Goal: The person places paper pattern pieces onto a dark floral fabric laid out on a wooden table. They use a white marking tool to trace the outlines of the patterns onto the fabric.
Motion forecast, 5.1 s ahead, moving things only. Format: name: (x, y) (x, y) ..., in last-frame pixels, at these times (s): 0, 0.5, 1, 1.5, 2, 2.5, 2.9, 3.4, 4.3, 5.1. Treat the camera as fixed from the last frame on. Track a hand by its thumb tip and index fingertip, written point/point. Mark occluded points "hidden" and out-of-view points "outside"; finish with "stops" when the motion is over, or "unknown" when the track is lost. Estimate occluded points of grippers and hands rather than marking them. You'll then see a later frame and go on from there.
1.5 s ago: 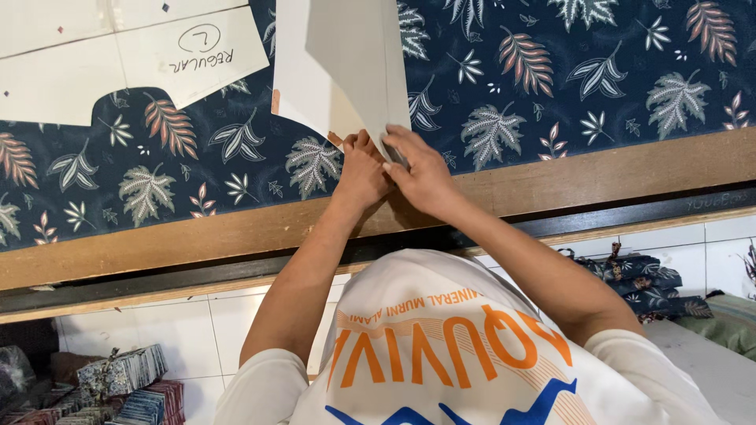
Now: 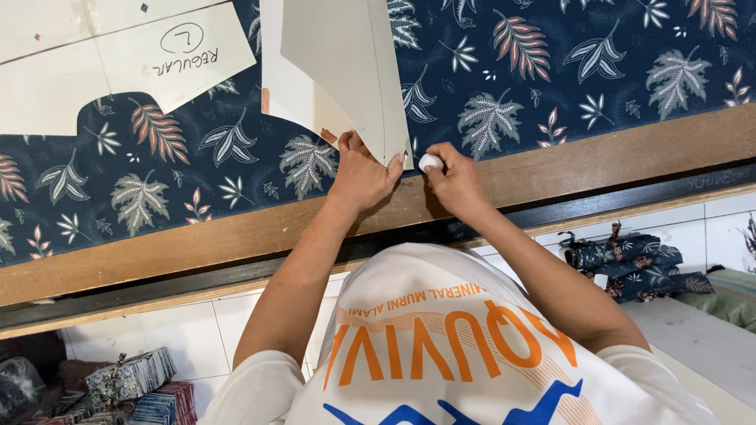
white paper sleeve pattern with orange tape: (340, 53) (339, 57) (337, 58) (338, 60) (345, 63) (363, 71) (416, 85) (260, 184) outside outside
white tailor's chalk: (430, 163) (424, 164) (438, 205) (459, 210) hidden hidden hidden hidden hidden hidden
left hand: (400, 158)/(397, 146) (400, 158)/(397, 145) (399, 159)/(396, 143) (405, 160)/(396, 142) (419, 170)/(405, 136) (403, 155)/(402, 135) (364, 151)/(347, 127) (229, 269)/(239, 255) outside/(48, 413) outside
right hand: (426, 166)/(429, 154) (421, 166)/(426, 158) (435, 207)/(438, 202) (459, 208)/(458, 199) (446, 148)/(451, 148) (427, 110)/(433, 94) (491, 105)/(502, 69) (417, 291)/(427, 294) outside outside

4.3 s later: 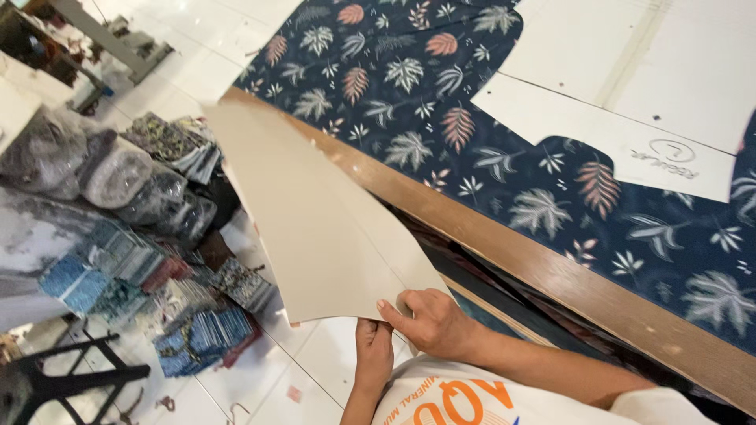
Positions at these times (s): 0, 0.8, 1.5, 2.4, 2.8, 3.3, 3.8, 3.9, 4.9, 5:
white paper sleeve pattern with orange tape: (319, 224) (287, 101) outside (369, 28) (362, 26) (361, 32) (358, 40) (356, 44) (360, 54) (359, 54)
left hand: (386, 312)/(388, 296) (311, 124)/(318, 116) outside (337, 91)/(340, 90) (332, 94)/(336, 92) (331, 94)/(336, 91) (329, 93)/(331, 93) (330, 95)/(331, 95) (334, 101)/(332, 100) (333, 101)/(333, 99)
right hand: (403, 319)/(382, 301) (351, 164)/(354, 140) (364, 150)/(371, 150) (355, 165)/(361, 165) (349, 167)/(354, 170) (362, 183)/(359, 189) (366, 185)/(360, 188) (364, 182)/(361, 184) (353, 150)/(359, 149) (352, 147)/(359, 146)

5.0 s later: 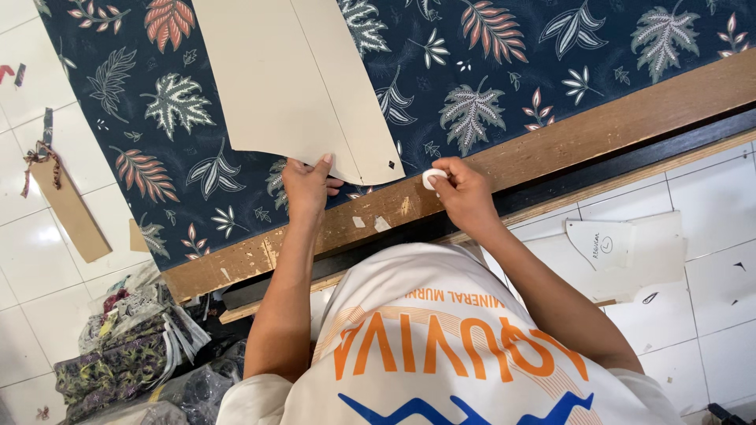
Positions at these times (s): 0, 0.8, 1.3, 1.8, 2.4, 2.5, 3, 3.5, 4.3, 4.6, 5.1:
white paper sleeve pattern with orange tape: (289, 65) (291, 67) (291, 70) (294, 75) (283, 33) (284, 35) (292, 55) (304, 65) (349, 53) (346, 16) (344, 10)
white tailor's chalk: (432, 178) (413, 164) (410, 165) (444, 208) hidden hidden hidden hidden hidden hidden hidden
left hand: (329, 154)/(317, 152) (330, 155)/(318, 156) (329, 154)/(319, 156) (329, 155)/(319, 155) (330, 153)/(317, 150) (330, 152)/(318, 151) (296, 150)/(318, 157) (327, 160)/(321, 160) stops
right hand: (431, 179)/(432, 169) (413, 171)/(417, 158) (409, 172)/(412, 160) (446, 215)/(444, 204) (416, 203)/(426, 191) (398, 202)/(409, 180) (395, 182)/(395, 166) (401, 171)/(408, 159) (436, 145)/(442, 136) (439, 147)/(473, 106) (438, 148)/(464, 111)

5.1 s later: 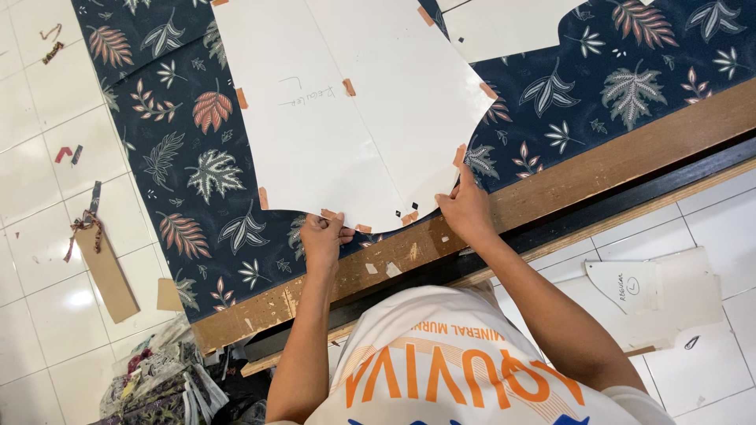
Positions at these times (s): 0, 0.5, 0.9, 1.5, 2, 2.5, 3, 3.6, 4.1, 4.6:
left hand: (340, 213)/(336, 215) (340, 213)/(330, 212) (333, 213)/(324, 218) (377, 202)/(371, 184) (380, 202)/(377, 180) (387, 201)/(379, 179) (387, 199)/(380, 179) (390, 198)/(382, 178) stops
right hand: (439, 198)/(459, 165) (438, 196)/(459, 162) (435, 197)/(456, 152) (436, 199)/(454, 167) (436, 198)/(455, 165) (459, 194)/(466, 181) (470, 196)/(471, 190) stops

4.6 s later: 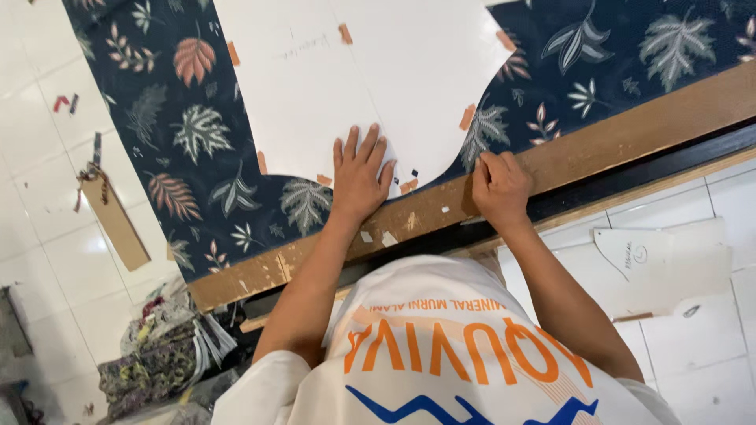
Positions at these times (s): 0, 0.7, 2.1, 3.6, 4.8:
white paper sleeve pattern with orange tape: (354, 59) (354, 59) (357, 73) (308, 81) (308, 82)
left hand: (390, 163)/(382, 138) (396, 163)/(388, 141) (389, 162)/(381, 139) (391, 179)/(386, 165) (376, 180)/(378, 173)
right hand: (479, 160)/(481, 157) (483, 165)/(487, 166) (461, 141)/(470, 133) (397, 203)/(391, 180) (409, 213)/(406, 195)

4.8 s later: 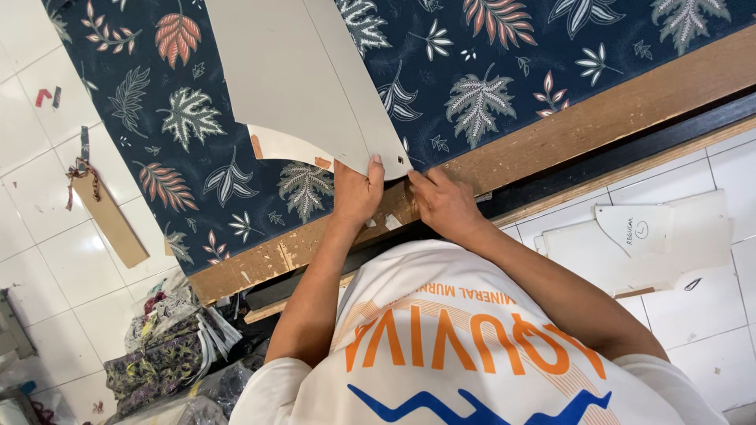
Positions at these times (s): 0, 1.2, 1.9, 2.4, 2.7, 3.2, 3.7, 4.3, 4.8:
white paper sleeve pattern with orange tape: (301, 57) (293, 51) (301, 62) (300, 57) (302, 52) (303, 54) (300, 60) (297, 56) (313, 28)
left hand: (378, 160)/(379, 152) (372, 160)/(373, 151) (376, 157)/(377, 152) (379, 151)/(385, 150) (381, 153)/(385, 151) (383, 155)/(385, 151) (383, 155)/(387, 153) (387, 153)/(389, 150) (427, 159)/(400, 156)

